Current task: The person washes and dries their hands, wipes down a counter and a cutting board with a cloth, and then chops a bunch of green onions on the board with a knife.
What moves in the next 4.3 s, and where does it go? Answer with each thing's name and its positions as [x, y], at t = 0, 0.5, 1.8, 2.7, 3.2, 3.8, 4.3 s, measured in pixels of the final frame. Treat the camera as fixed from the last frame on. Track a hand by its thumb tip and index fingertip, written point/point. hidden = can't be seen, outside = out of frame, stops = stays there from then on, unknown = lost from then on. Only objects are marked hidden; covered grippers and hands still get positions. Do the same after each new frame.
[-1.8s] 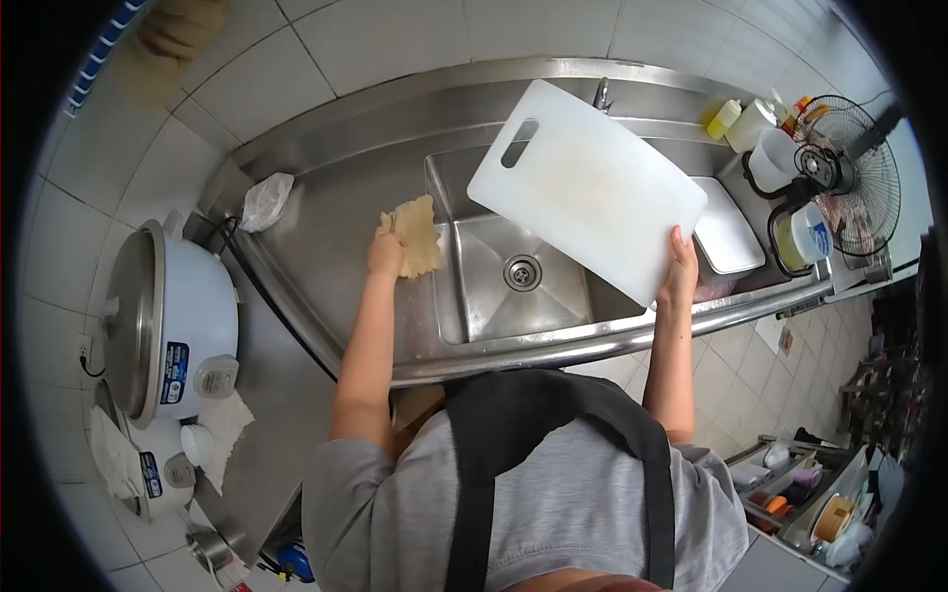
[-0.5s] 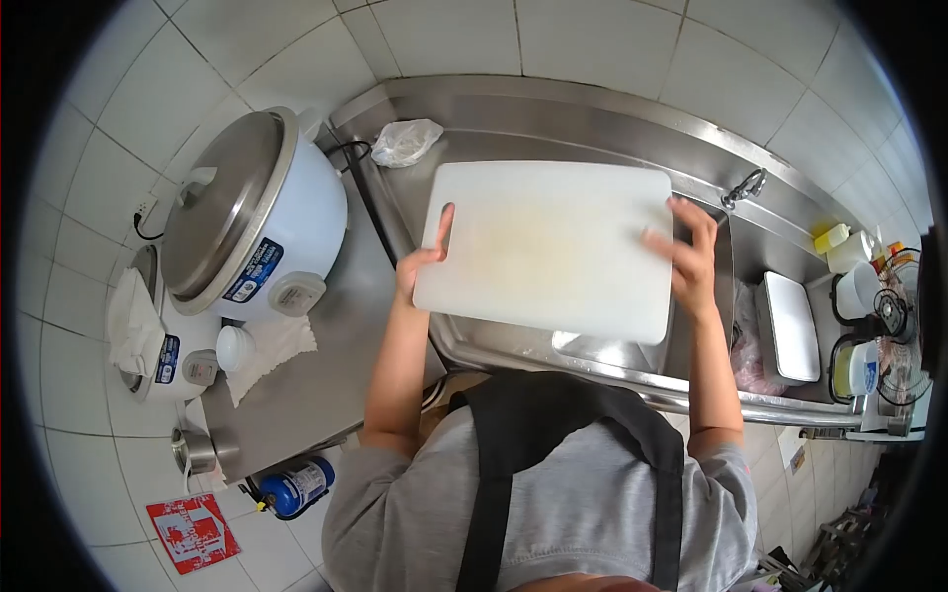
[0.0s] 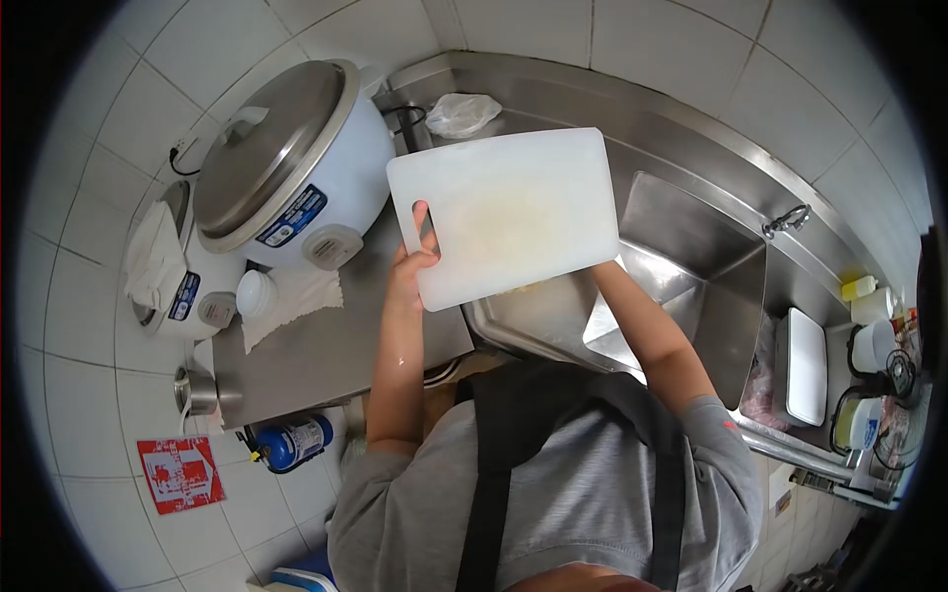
white plastic cutting board: [507, 213] [420, 207] [356, 314] [467, 283] [474, 288] [402, 302] [465, 356]
tan cleaning cloth: hidden [549, 244] [378, 258] [555, 223] [635, 214] [553, 271] [563, 230]
left hand: [432, 261]/[425, 204] [378, 269]/[355, 218] [299, 372]/[306, 328] [384, 330]/[399, 273] [394, 353]/[397, 283] [347, 365]/[333, 318] [421, 417]/[462, 412]
right hand: [554, 227]/[554, 213] [548, 218]/[541, 210] [358, 266]/[351, 232] [502, 244]/[480, 198] [676, 200]/[678, 176] [542, 293]/[540, 264] [565, 225]/[572, 219]

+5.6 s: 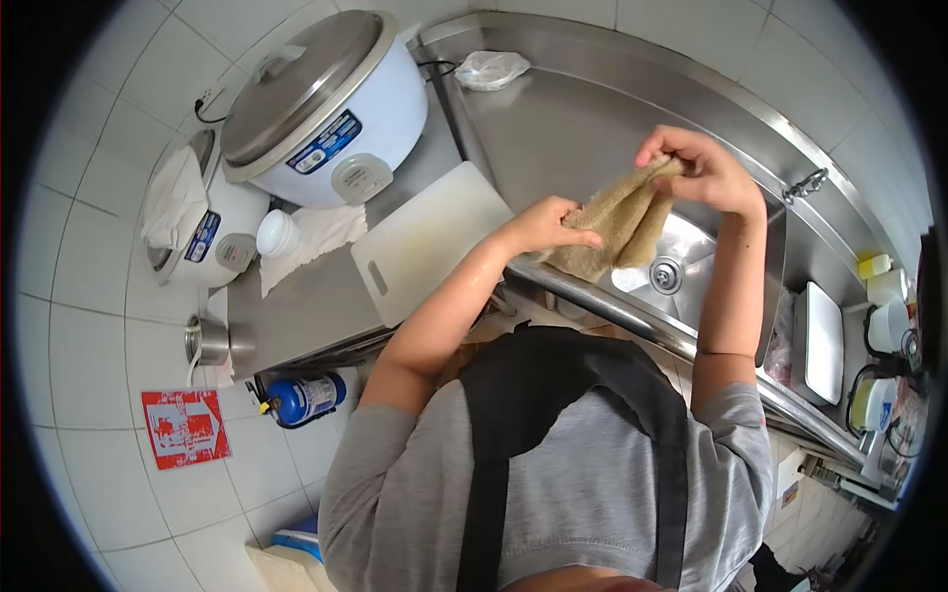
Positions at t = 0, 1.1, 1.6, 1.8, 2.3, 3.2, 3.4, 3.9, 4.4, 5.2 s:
white plastic cutting board: [432, 241] [432, 241] [432, 241] [445, 236] [494, 212] [665, 143] [712, 140] [610, 146] [592, 165] [603, 183]
tan cleaning cloth: [619, 225] [612, 163] [580, 172] [575, 198] [600, 181] [586, 173] [587, 147] [579, 96] [579, 96] hidden
left hand: [595, 242]/[599, 216] [572, 104]/[578, 107] [519, 187]/[505, 182] [420, 247]/[404, 241] [417, 267]/[415, 268] [609, 214]/[611, 185] [622, 185]/[610, 153] [528, 127]/[507, 116] [585, 165]/[583, 140] [607, 198]/[598, 168]
right hand: [655, 185]/[635, 159] [675, 127]/[662, 130] [622, 220]/[625, 212] [602, 224]/[612, 218] [573, 198]/[569, 198] [728, 185]/[726, 183] [767, 206]/[762, 200] [682, 187]/[677, 189] [657, 203]/[663, 195] [714, 298]/[722, 287]

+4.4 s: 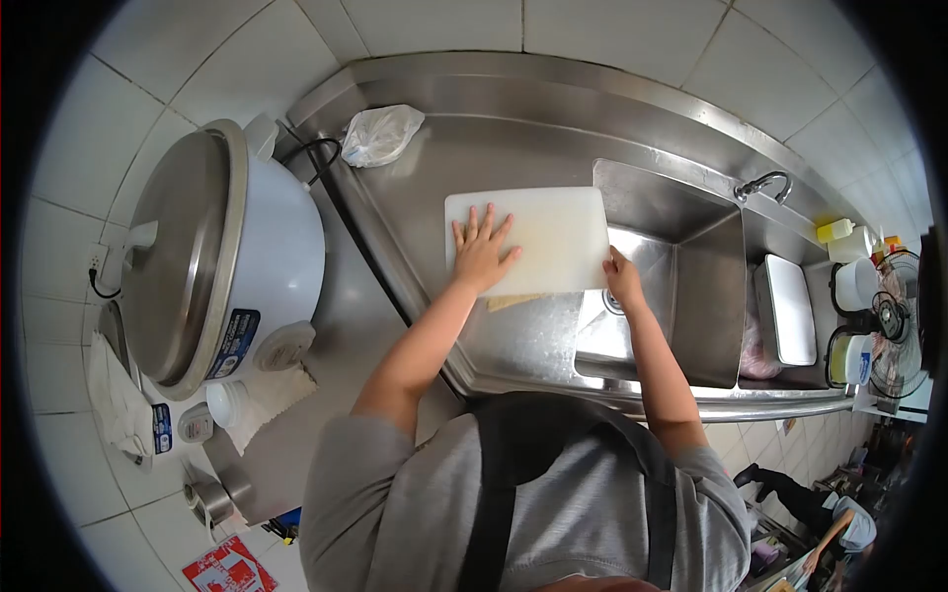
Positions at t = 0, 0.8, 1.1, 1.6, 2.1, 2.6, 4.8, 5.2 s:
white plastic cutting board: [527, 241] [544, 265] [544, 265] hidden hidden hidden hidden hidden
left hand: [520, 248]/[510, 214] [554, 287]/[536, 249] [733, 406]/[741, 382] [815, 474]/[817, 466] [831, 483]/[826, 482] [837, 443]/[834, 435] [827, 542]/[826, 539] [823, 548]/[823, 545]
right hand: [606, 261]/[610, 246] [685, 374]/[691, 358] [764, 474]/[763, 469] [792, 474]/[787, 469] [699, 522]/[695, 524] [806, 485]/[803, 486] unknown

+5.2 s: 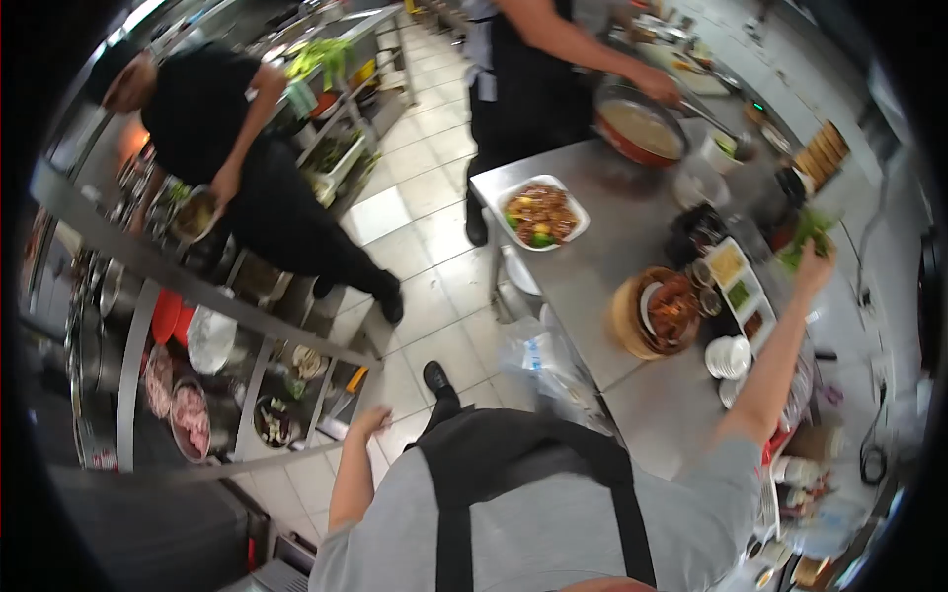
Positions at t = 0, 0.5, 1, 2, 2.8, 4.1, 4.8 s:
bunch of green onions: [807, 240] [590, 44] [250, 285] [257, 165] [268, 104] [287, 245] outside
left hand: [389, 407]/[391, 414] [375, 210]/[419, 204] [197, 263]/[217, 228] [272, 161]/[255, 147] [267, 96]/[225, 114] [321, 234]/[256, 246] outside
right hand: [812, 237]/[817, 231] [684, 53]/[690, 34] [386, 246]/[307, 261] [295, 8]/[288, 8] [260, 56]/[252, 59] [213, 292]/[211, 300] [252, 417]/[253, 418]

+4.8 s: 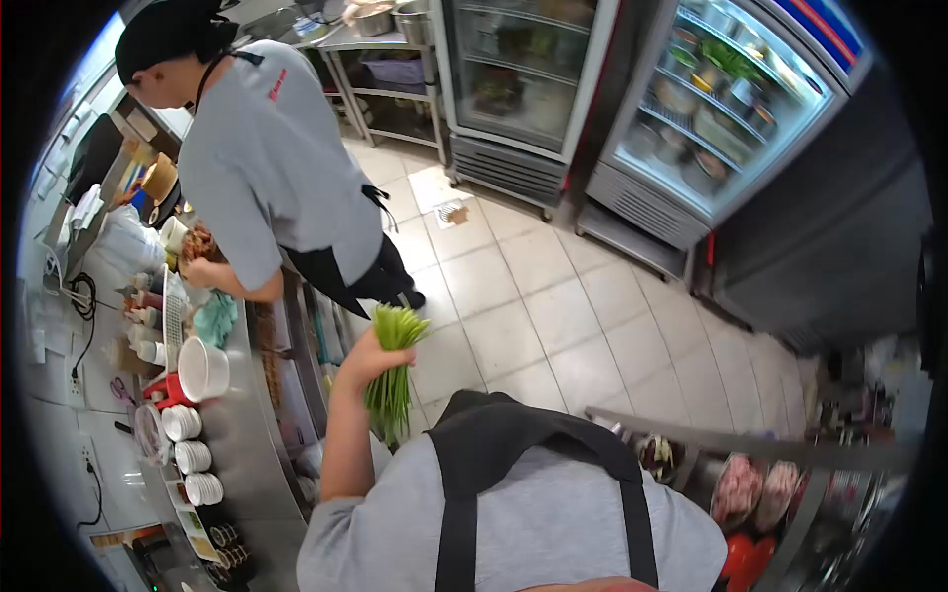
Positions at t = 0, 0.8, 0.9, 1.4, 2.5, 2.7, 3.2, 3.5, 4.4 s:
bunch of green onions: [391, 370] [384, 83] [371, 75] [331, 51] [234, 77] [232, 64] [232, 54] [232, 55] [238, 47]
kitchen knife with yellow-orange handle: hidden [485, 143] [461, 128] [359, 89] [240, 39] [234, 32] [230, 33] [237, 35] [250, 32]
left hand: [414, 357]/[415, 336] [393, 81]/[387, 74] [380, 72]/[374, 67] [338, 48]/[332, 47] [233, 74]/[227, 79] [230, 60]/[229, 64] [234, 47]/[235, 49] [236, 47]/[239, 48] [242, 42]/[248, 43]
right hand: [657, 509]/[658, 504] [504, 152]/[506, 151] [478, 139]/[481, 137] [373, 101]/[375, 101] [244, 61]/[250, 57] [236, 51]/[240, 52] [237, 44]/[237, 46] [240, 46]/[241, 46] [273, 36]/[270, 31]

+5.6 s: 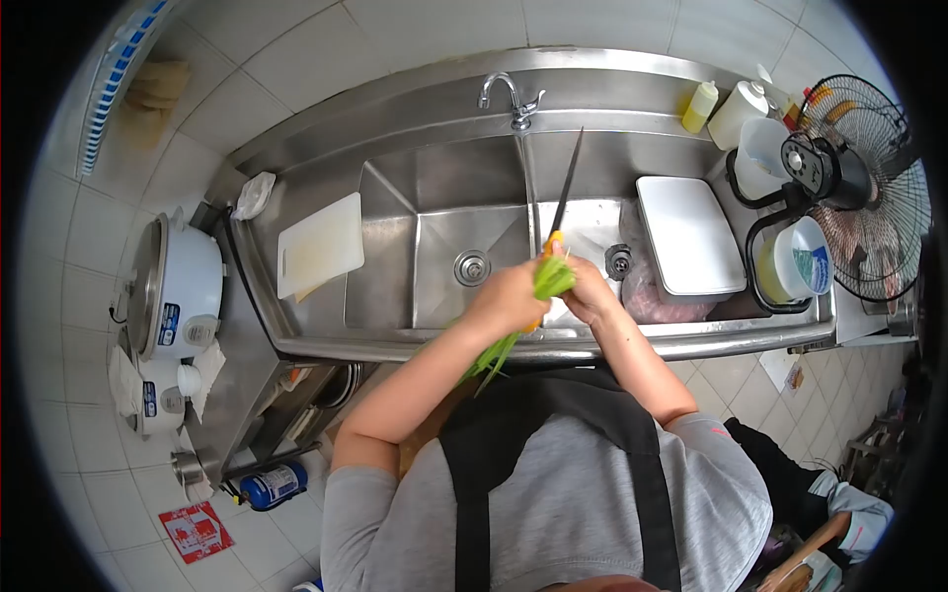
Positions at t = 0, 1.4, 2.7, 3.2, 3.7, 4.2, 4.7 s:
bunch of green onions: [521, 315] [281, 275] [283, 284] stops
kitchen knife with yellow-orange handle: [560, 219] [305, 253] [297, 248] [300, 248] [298, 242] [304, 248] [289, 242]
left hand: [549, 301]/[543, 276] [309, 261]/[298, 240] [308, 255]/[301, 253] [301, 246]/[301, 251] stops
right hand: [556, 243]/[538, 256] [322, 296]/[329, 276] [314, 273]/[327, 264] [316, 267]/[330, 262] [311, 255]/[326, 250] [320, 270]/[334, 265] [299, 256]/[317, 252]

